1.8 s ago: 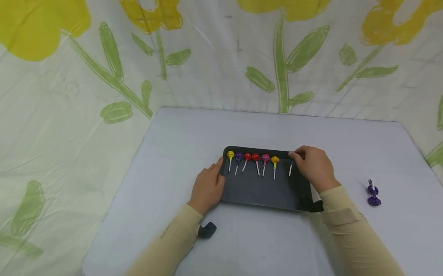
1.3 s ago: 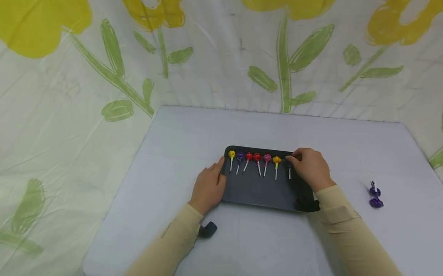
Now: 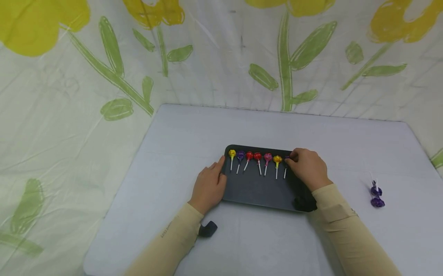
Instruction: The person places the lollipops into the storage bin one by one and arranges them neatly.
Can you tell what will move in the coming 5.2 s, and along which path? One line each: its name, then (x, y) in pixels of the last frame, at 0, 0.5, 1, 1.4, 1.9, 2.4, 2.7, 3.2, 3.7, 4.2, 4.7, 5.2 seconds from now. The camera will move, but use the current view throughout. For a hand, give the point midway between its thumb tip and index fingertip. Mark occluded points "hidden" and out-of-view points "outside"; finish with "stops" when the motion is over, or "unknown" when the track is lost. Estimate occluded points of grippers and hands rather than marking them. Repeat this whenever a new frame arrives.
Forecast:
right hand: (286, 160) (287, 159) (292, 159) (298, 161) (301, 162) (304, 165) (308, 170) (320, 179) (332, 188) (341, 191) (353, 199) (362, 202)

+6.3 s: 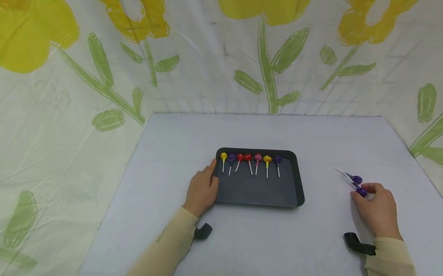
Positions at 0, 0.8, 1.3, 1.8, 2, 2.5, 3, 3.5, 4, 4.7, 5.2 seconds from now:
purple lollipop: (359, 189) (354, 183) (320, 176) (301, 174) (295, 175) (279, 177) (264, 182) (255, 186) (246, 186) (231, 185) (225, 184)
right hand: (358, 190) (350, 182) (320, 172) (300, 170) (292, 170) (277, 173) (263, 178) (255, 182) (244, 184) (229, 183) (224, 182)

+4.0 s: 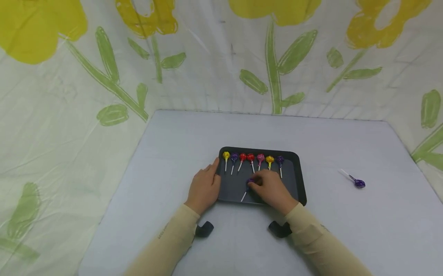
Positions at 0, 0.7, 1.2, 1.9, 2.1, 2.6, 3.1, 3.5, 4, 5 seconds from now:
purple lollipop: (248, 186) (233, 184) (228, 183) stops
right hand: (246, 183) (231, 182) (226, 181) (235, 184) (241, 182) (258, 178) (276, 175) (286, 174) (298, 171) (345, 177)

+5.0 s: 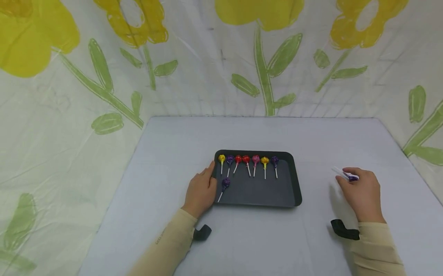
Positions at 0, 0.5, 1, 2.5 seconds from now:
purple lollipop: (351, 178) (351, 178) (352, 179) (340, 173)
right hand: (338, 174) (352, 183) (353, 182) (338, 173)

